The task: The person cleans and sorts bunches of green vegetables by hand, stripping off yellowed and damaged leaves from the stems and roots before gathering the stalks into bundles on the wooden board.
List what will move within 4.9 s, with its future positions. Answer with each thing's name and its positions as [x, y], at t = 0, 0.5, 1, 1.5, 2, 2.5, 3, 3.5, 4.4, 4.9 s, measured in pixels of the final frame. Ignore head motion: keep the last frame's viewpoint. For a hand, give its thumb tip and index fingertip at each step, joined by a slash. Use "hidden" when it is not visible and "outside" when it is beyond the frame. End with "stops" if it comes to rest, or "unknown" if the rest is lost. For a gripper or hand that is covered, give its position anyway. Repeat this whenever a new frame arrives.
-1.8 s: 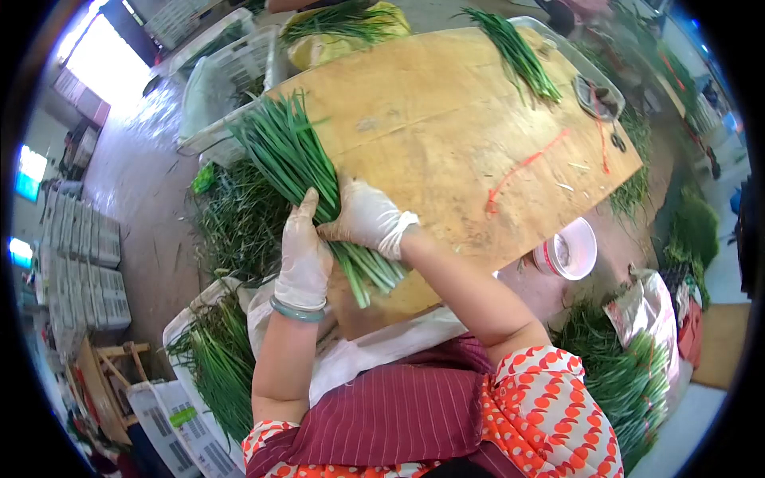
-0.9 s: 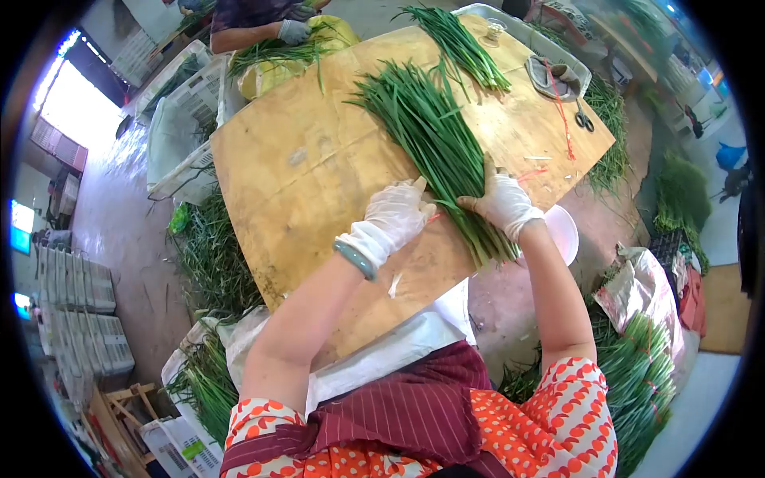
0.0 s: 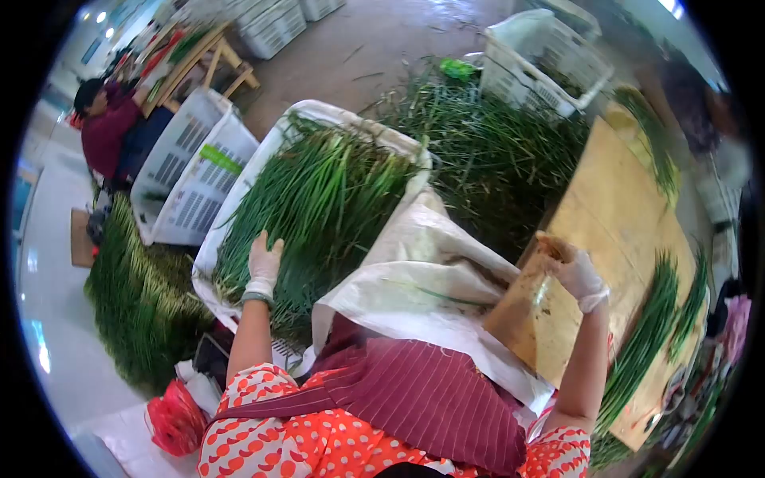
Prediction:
bunch of untrimmed green chives: [335, 209] [335, 209] [327, 187] [317, 177] [320, 186] [327, 196] [328, 181] [338, 193] [348, 216] [373, 243]
left hand: [282, 242]/[264, 232] [341, 190]/[305, 156] [315, 179]/[305, 166] [302, 172]/[294, 164] [301, 179]/[295, 167] [324, 204]/[304, 168] [328, 181]/[296, 152] [333, 167]/[329, 154] [306, 186]/[309, 170] [365, 204]/[374, 197]
right hand: [543, 258]/[543, 236] [481, 215]/[484, 196] [419, 182]/[416, 165] [325, 143]/[350, 153] [336, 141]/[337, 156] [344, 135]/[326, 149] [306, 150]/[308, 138] [340, 130]/[332, 136] [347, 156]/[349, 146] [385, 166]/[388, 166]

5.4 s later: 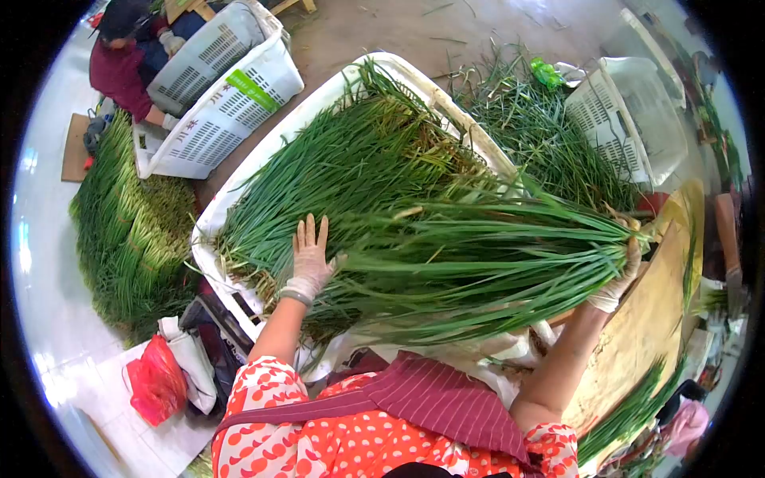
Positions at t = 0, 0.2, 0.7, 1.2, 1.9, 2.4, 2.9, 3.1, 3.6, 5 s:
bunch of untrimmed green chives: [508, 257] [517, 255] [652, 288] [634, 301] [637, 344] [624, 314] hidden [678, 442] [674, 419] [682, 287]
left hand: [342, 254]/[324, 217] [356, 267]/[349, 240] [377, 269]/[373, 262] [442, 273]/[445, 245] [634, 348]/[620, 346] [641, 312]/[639, 315] unknown
right hand: [634, 241]/[631, 221] [645, 262]/[642, 243] [685, 389]/[690, 374] [640, 397]/[638, 378] [641, 430]/[656, 419] [629, 331]/[625, 307] [674, 420]/[699, 404] [660, 460]/[691, 427] [666, 414]/[694, 388] [683, 327]/[683, 307]

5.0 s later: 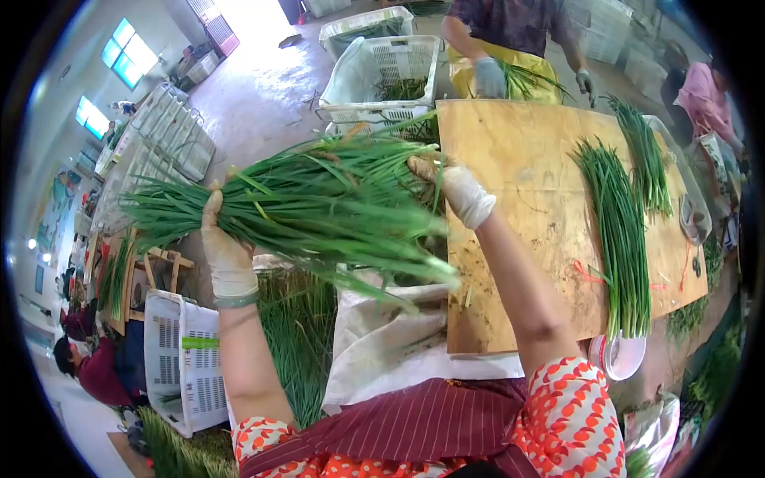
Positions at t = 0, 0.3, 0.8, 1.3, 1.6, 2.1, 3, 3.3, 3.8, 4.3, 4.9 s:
bunch of untrimmed green chives: [305, 203] [289, 192] [262, 220] [258, 235] [259, 237] [293, 255] [283, 247] [281, 249] [267, 260] [273, 251] [256, 261]
left hand: [217, 196]/[220, 181] [190, 184]/[196, 163] [144, 206]/[153, 178] [142, 222]/[150, 206] [156, 218]/[157, 205] [188, 232]/[195, 225] [183, 212]/[188, 191] [196, 223]/[205, 208] [181, 247]/[189, 240] [203, 224]/[211, 202] [170, 251]/[177, 240]
right hand: [411, 164]/[405, 158] [384, 207]/[376, 181] [398, 291]/[379, 280] [369, 223]/[345, 190] [339, 227]/[332, 226] [433, 225]/[426, 242] [343, 203]/[330, 207] [369, 221]/[358, 227] [414, 217]/[407, 219] [335, 151]/[324, 162] [398, 192]/[400, 182]

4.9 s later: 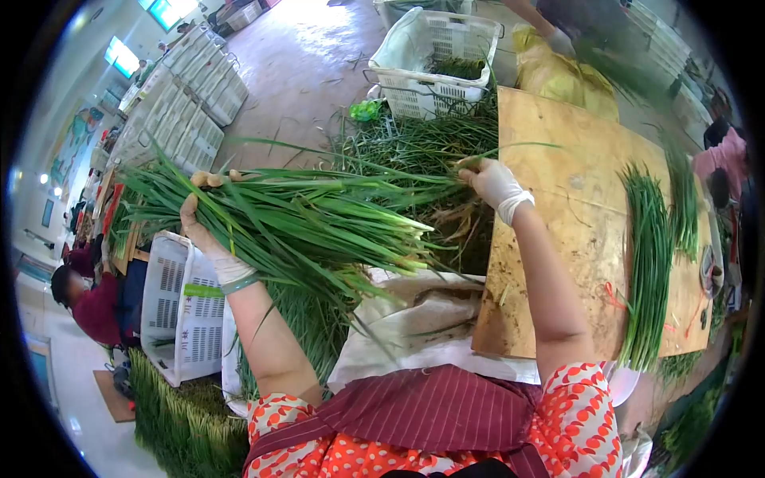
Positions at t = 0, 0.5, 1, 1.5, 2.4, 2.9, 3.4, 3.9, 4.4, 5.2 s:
bunch of untrimmed green chives: [293, 221] [287, 219] [314, 197] [289, 212] [274, 229] [276, 227] [264, 230] [267, 236] [269, 238] [261, 249]
left hand: [191, 197]/[201, 184] [183, 205]/[192, 185] [221, 196]/[228, 180] [203, 238]/[212, 224] [197, 254]/[194, 235] [198, 254]/[199, 235] [190, 262]/[190, 242] [193, 278]/[190, 264] [189, 283]/[186, 271] [190, 283]/[186, 269]
right hand: [457, 172]/[459, 162] [418, 203]/[400, 152] [405, 105]/[402, 108] [430, 113]/[428, 117] [369, 223]/[370, 237] [341, 200]/[341, 186] [332, 189]/[324, 169] [438, 123]/[430, 115] [305, 183]/[312, 178] [301, 196]/[299, 206]

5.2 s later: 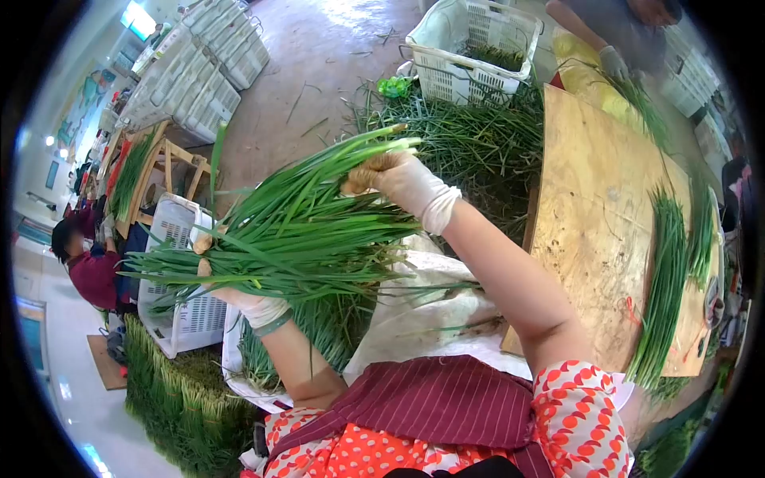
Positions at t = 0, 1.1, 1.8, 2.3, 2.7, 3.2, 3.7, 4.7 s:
bunch of untrimmed green chives: [299, 227] [293, 231] [292, 231] [303, 232] [307, 228] [315, 234] [314, 237] [273, 174]
left hand: [207, 263]/[202, 246] [192, 282]/[185, 267] [189, 290]/[180, 274] [203, 271]/[194, 252] [205, 265]/[201, 245] [209, 261]/[208, 243] [208, 259]/[209, 234] [169, 182]/[181, 154]
right hand: [353, 169]/[345, 180] [513, 125]/[513, 127] [519, 95]/[499, 88] [393, 170]/[384, 165] [385, 190]/[371, 172] [393, 159]/[380, 142] [461, 113]/[460, 108] [402, 227]/[396, 228]

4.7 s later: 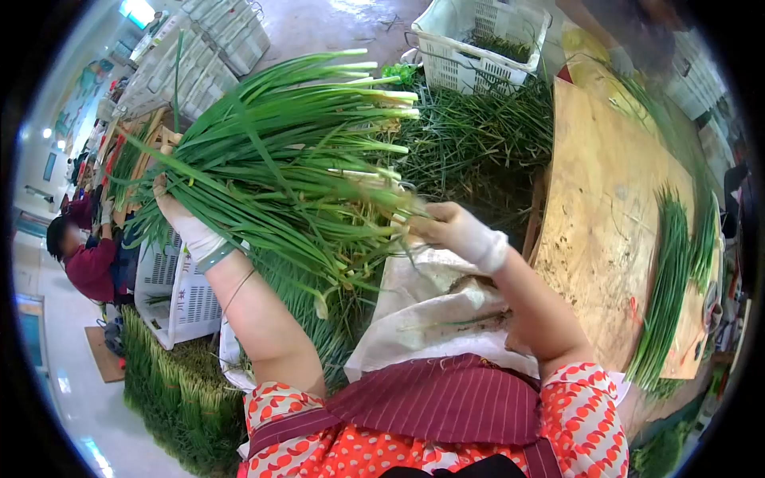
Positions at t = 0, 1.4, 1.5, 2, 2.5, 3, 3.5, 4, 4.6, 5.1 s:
bunch of untrimmed green chives: [273, 161] [274, 130] [276, 130] [283, 141] [258, 153] [258, 157] [261, 153] [265, 148] [266, 152] [261, 144]
left hand: [162, 171]/[174, 141] [139, 136]/[154, 101] [148, 132]/[167, 95] [151, 140]/[161, 112] [143, 159]/[149, 140] [149, 143]/[157, 126] [146, 149]/[156, 124] [142, 159]/[149, 126] [134, 170]/[138, 140] [133, 172]/[130, 148]
right hand: [410, 220]/[403, 220] [433, 131]/[420, 122] [408, 118]/[400, 111] [449, 149]/[431, 145] [515, 125]/[526, 102] [410, 131]/[405, 128] [410, 164]/[399, 157] [411, 164]/[394, 146] [408, 158]/[403, 141] [407, 147]/[382, 147]

